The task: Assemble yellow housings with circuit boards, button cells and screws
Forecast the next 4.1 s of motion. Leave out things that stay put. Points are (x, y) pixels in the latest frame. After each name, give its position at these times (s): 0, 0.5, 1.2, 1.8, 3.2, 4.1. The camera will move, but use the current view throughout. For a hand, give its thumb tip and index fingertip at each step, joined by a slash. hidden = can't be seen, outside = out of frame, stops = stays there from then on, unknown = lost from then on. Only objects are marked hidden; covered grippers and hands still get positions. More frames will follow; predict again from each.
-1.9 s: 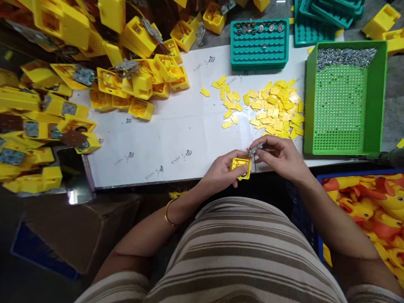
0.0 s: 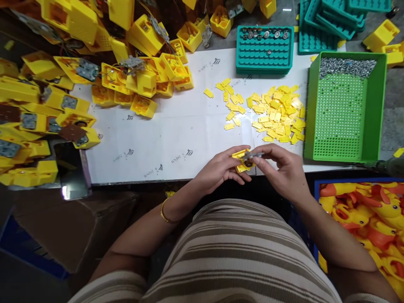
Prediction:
circuit board with grey button pad and wired speaker: (252, 157) (250, 175) (248, 179) (252, 183) (246, 191) (242, 179)
left hand: (244, 160)/(250, 148) (244, 170)/(253, 147) (243, 173)/(254, 150) (244, 172)/(256, 149) (248, 167)/(254, 154) (241, 169)/(249, 152)
right hand: (253, 160)/(250, 155) (257, 180)/(248, 176) (257, 183)/(250, 181) (262, 185)/(257, 183) (252, 194)/(249, 192) (253, 186)/(243, 184)

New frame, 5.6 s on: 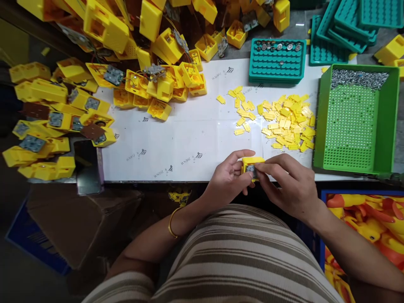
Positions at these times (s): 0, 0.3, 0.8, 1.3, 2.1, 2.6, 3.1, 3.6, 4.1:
yellow plastic housing: (252, 167) (257, 170) (260, 165) (262, 166) (265, 168) (266, 165) (281, 162) (307, 170) (305, 168)
circuit board with grey button pad and wired speaker: (252, 171) (256, 173) (259, 169) (262, 169) (265, 170) (266, 170) (281, 162) (307, 170) (305, 168)
grey electric screwdriver: (397, 180) (397, 180) (397, 180) (397, 180) (397, 180) (397, 180) outside outside outside
left hand: (255, 174)/(255, 155) (261, 177)/(261, 158) (263, 173)/(260, 156) (266, 173)/(265, 158) (267, 169)/(266, 158) (269, 169)/(265, 158) (284, 161)/(284, 156) (318, 170)/(307, 165) (316, 169)/(307, 163)
right hand: (261, 173)/(257, 170) (265, 176)/(263, 175) (267, 173)/(265, 169) (268, 176)/(266, 171) (273, 169)/(273, 152) (270, 168)/(268, 158) unknown

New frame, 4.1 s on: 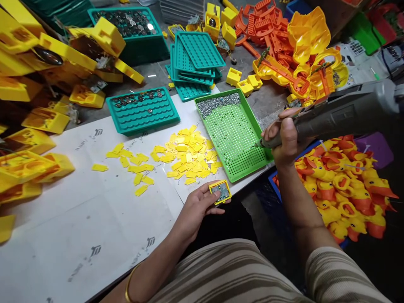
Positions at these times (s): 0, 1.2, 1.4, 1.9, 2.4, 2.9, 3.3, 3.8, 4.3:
yellow plastic housing: (220, 193) (220, 191) (220, 191) (220, 192) (202, 203) (170, 211) (147, 196) (147, 196) (147, 189)
circuit board with grey button pad and wired speaker: (220, 193) (220, 191) (220, 191) (220, 193) (202, 205) hidden hidden hidden hidden
grey electric screwdriver: (335, 116) hidden hidden hidden (300, 170) (292, 164) stops
left hand: (225, 191)/(224, 183) (223, 192)/(225, 183) (223, 190)/(225, 183) (224, 193)/(227, 189) (193, 194)/(206, 191) (166, 219)/(178, 189) (143, 200)/(153, 175) (144, 200)/(153, 177) (144, 192)/(155, 173)

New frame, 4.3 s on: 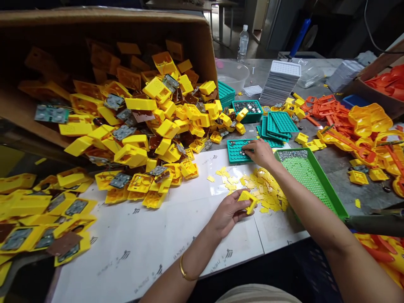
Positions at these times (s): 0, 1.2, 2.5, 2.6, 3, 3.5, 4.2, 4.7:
yellow plastic housing: (248, 201) (245, 200) (230, 188) (232, 187) stops
left hand: (252, 202)/(249, 192) (249, 200)/(247, 190) (232, 184)/(231, 179) (232, 184)/(232, 179) (236, 186)/(235, 181) stops
right hand: (245, 150)/(241, 150) (242, 147)/(242, 147) (240, 184)/(237, 188) (239, 181)/(236, 183) (240, 185)/(240, 189) (239, 170)/(240, 168) (243, 159)/(244, 156) (240, 186)/(240, 186)

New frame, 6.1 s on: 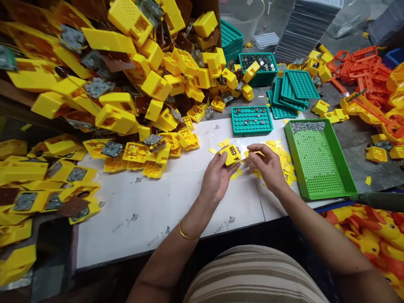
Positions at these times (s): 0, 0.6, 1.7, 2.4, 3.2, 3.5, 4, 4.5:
yellow plastic housing: (230, 155) (234, 155) (222, 151) (246, 164) (251, 168) (262, 177) (258, 180) (263, 186)
grey electric screwdriver: (382, 200) (382, 200) (382, 200) (382, 200) (382, 200) (382, 200) (382, 200) outside
small silver button cells: (233, 151) (236, 151) (219, 150) (243, 161) (249, 164) (260, 174) hidden hidden
small flat yellow battery cover: hidden hidden hidden (257, 215) (267, 226) (272, 179) (258, 175) (261, 182)
left hand: (229, 153)/(233, 149) (231, 154)/(230, 145) (225, 153)/(219, 145) (238, 159)/(243, 154) (243, 163)/(250, 159) (254, 172)/(261, 168) (256, 172)/(258, 170) (266, 180)/(265, 178)
right hand: (244, 159)/(244, 150) (240, 159)/(239, 157) (242, 176)/(239, 176) (267, 215)/(262, 214) (273, 224)/(267, 222) (270, 181)/(272, 178) (266, 178)/(262, 176) (393, 194)/(393, 181)

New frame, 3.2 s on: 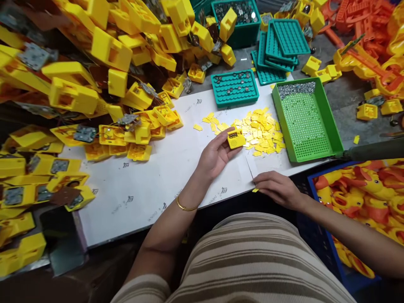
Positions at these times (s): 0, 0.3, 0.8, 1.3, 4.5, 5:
yellow plastic housing: (236, 139) (247, 146) (242, 148) (249, 155) hidden hidden
grey electric screwdriver: (377, 151) (377, 151) (377, 151) outside hidden hidden
small silver button cells: (233, 135) (245, 143) hidden hidden hidden hidden
small flat yellow battery cover: (255, 190) (256, 144) (242, 144) (248, 151) hidden hidden
second yellow plastic housing: (139, 152) (139, 152) (139, 152) (139, 152) (139, 152) (139, 134)
left hand: (227, 134)/(234, 129) (238, 142)/(246, 137) (241, 141)/(243, 140) (252, 148)/(252, 147) (168, 226)/(167, 226) (141, 139)/(130, 132)
right hand: (261, 188)/(255, 187) (253, 146)/(256, 144) (249, 144)/(247, 144) (373, 142)/(375, 130) unknown

